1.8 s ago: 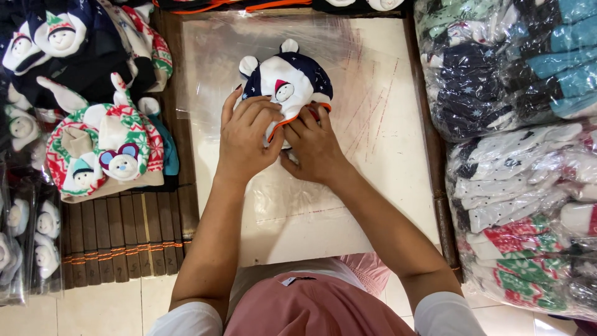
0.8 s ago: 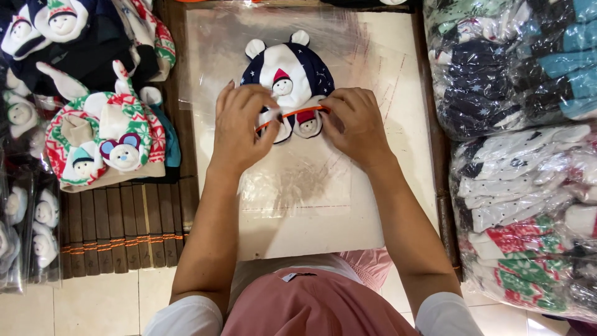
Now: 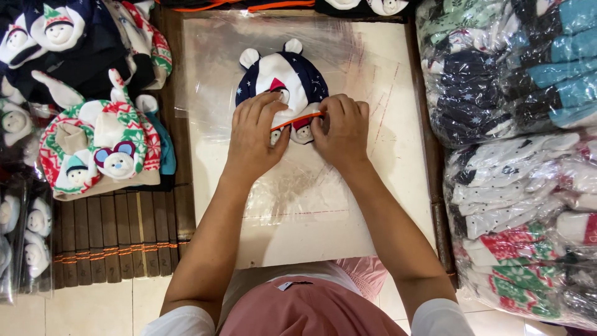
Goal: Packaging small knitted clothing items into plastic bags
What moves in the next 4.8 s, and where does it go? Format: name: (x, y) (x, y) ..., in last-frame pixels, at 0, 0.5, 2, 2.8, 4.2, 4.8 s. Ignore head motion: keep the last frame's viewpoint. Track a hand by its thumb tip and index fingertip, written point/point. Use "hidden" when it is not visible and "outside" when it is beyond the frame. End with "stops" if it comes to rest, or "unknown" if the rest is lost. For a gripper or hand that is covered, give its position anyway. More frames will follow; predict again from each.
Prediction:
left hand: (288, 129)/(286, 108) (277, 117)/(280, 103) (264, 114)/(277, 98) (287, 120)/(294, 109) (277, 120)/(252, 116) (293, 110)/(268, 108)
right hand: (315, 117)/(320, 111) (321, 117)/(327, 108) (286, 140)/(287, 138) (313, 116)/(312, 101) (315, 108)/(339, 99) (287, 143)/(299, 98)

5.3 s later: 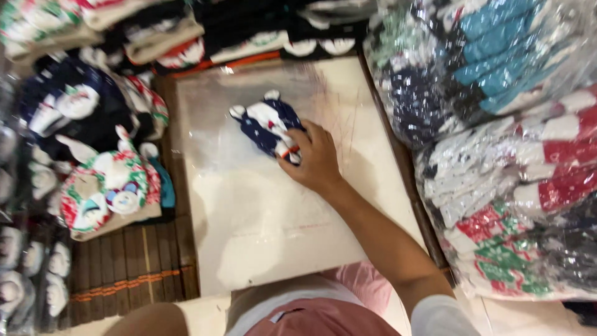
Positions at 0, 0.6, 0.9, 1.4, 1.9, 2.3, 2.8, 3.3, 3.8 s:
navy and white baby hat with booties tucked in: (272, 128) (273, 121) (267, 124) (286, 107) (323, 97) (324, 91) (326, 92) (322, 93) (315, 100)
clear plastic bag: (272, 175) (272, 175) (272, 175) (272, 175) (250, 193) (247, 154) (242, 160) (247, 152) (251, 149)
left hand: (278, 164)/(277, 147) (270, 198)/(264, 177) (268, 222)/(260, 198) (305, 201)/(293, 167) (310, 202)/(298, 161) (298, 156)/(286, 127) (269, 222)/(266, 186) (262, 201)/(261, 181) (241, 159)/(247, 146)
right hand: (278, 157)/(286, 133) (281, 149)/(290, 127) (279, 153)/(285, 129) (301, 132)/(312, 114) (333, 123)/(342, 115) (333, 116)/(344, 111) (332, 116)/(344, 111) (328, 117)/(341, 109) (324, 122)/(336, 113)

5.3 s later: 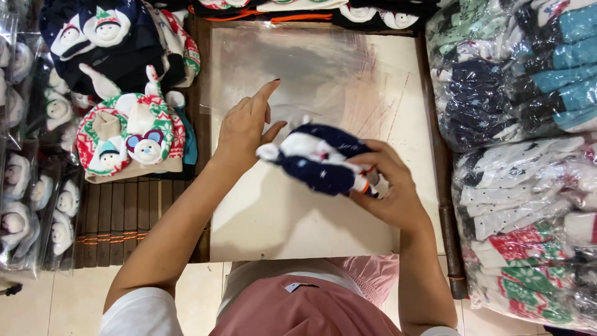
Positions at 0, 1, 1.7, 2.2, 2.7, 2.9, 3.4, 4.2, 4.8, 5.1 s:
navy and white baby hat with booties tucked in: (322, 160) (328, 140) (307, 127) (311, 142) (309, 143) (309, 143) (308, 137) (309, 110) (311, 117) (311, 121)
clear plastic bag: (294, 107) (306, 113) (308, 118) (306, 130) (306, 140) (307, 140) (307, 134) (310, 129) (313, 139) (313, 144)
left hand: (281, 121)/(275, 82) (317, 145)/(331, 139) (305, 191)/(321, 185) (293, 193)/(307, 191) (291, 194)/(286, 169) (287, 194)/(281, 164) (277, 177)/(274, 162) (281, 208)/(280, 179) (261, 159)/(261, 162) (266, 166)/(268, 164)
right hand: (347, 191)/(350, 159) (336, 172)/(349, 149) (314, 165)/(325, 136) (296, 188)/(293, 165) (314, 228)/(312, 220) (342, 206)/(364, 183) (345, 170)/(347, 154) (358, 179)/(351, 159) (367, 154)/(366, 135) (367, 157)/(368, 134)

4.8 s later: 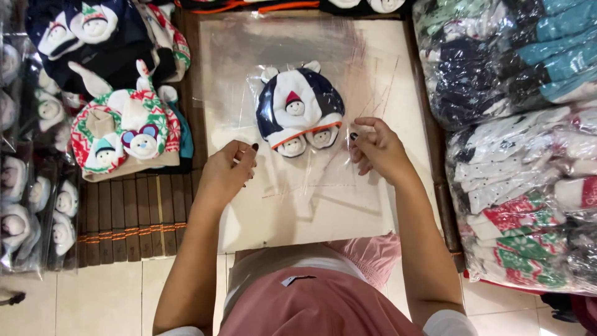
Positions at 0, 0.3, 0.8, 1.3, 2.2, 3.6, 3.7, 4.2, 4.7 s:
navy and white baby hat with booties tucked in: (299, 108) (300, 112) (301, 114) (301, 112) (303, 88) (302, 84) (302, 79) (307, 111) (302, 110)
clear plastic bag: (303, 131) (304, 135) (303, 135) (302, 134) (302, 101) (301, 96) (302, 93) (306, 119) (303, 115)
left hand: (252, 154)/(253, 156) (258, 160)/(260, 159) (255, 159)/(257, 156) (249, 152)/(251, 148) (243, 111)/(247, 104) (254, 105)/(248, 97) (252, 102)/(247, 93) (253, 151)/(247, 130) (256, 135)/(247, 114)
right hand: (357, 142)/(356, 123) (358, 145)/(357, 121) (355, 151)/(350, 147) (354, 153)/(352, 150) (362, 112)/(363, 110) (368, 106)/(367, 105) (368, 109)/(373, 108) (356, 151)/(356, 146) (347, 117)/(347, 108)

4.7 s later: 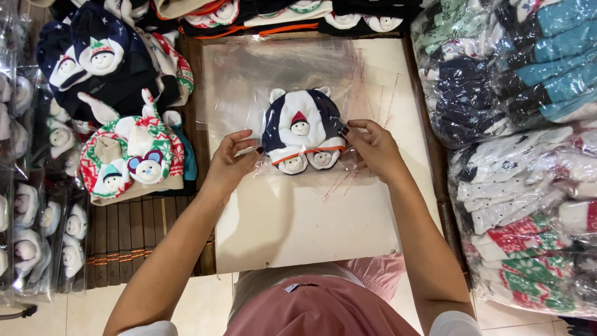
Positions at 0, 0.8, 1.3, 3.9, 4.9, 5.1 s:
navy and white baby hat with booties tucked in: (303, 129) (304, 125) (315, 116) hidden hidden hidden
clear plastic bag: (304, 133) (304, 129) (315, 120) hidden hidden hidden
left hand: (258, 153)/(249, 133) (266, 148)/(242, 122) (261, 143)/(267, 131) unknown
right hand: (348, 135)/(348, 125) (346, 137)/(352, 122) (366, 131)/(372, 121) (332, 157)/(326, 150) (323, 138)/(328, 110) (317, 136)/(325, 108)

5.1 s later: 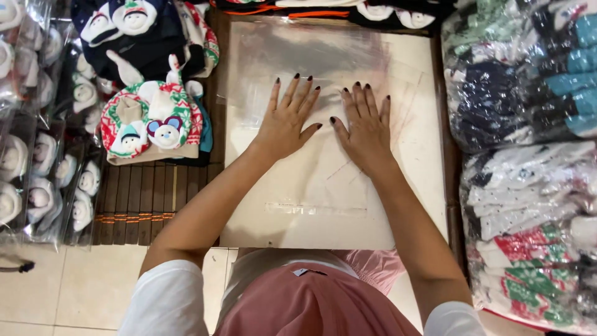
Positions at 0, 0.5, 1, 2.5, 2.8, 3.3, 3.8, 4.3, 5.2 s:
red and green patterned baby hat with ears: (152, 119) (152, 119) (155, 115) (333, 82) (332, 85) (328, 89) (318, 83) (325, 86) (326, 88)
red and green bootie with mouse face: (166, 124) (166, 124) (171, 115) (358, 81) (356, 95) (405, 84) (328, 112) (340, 114) (343, 118)
red and green bootie with snowman face: (127, 130) (127, 130) (128, 118) (314, 82) (315, 89) (300, 90) (289, 91) (305, 95) (309, 104)
left hand: (320, 125)/(319, 88) (158, 167)/(148, 122) (154, 136)/(152, 116) (334, 84)/(340, 74) (332, 115)/(336, 84) (316, 105)/(310, 87) (302, 95)/(298, 78) (316, 111)/(316, 88) (319, 123)/(325, 100)
right hand: (332, 117)/(343, 91) (333, 115)/(345, 87) (350, 108)/(354, 90) (390, 93)/(398, 75) (356, 113)/(363, 77) (414, 90)/(418, 83) (327, 140)/(320, 127) (339, 122)/(337, 112) (331, 129)/(344, 105)

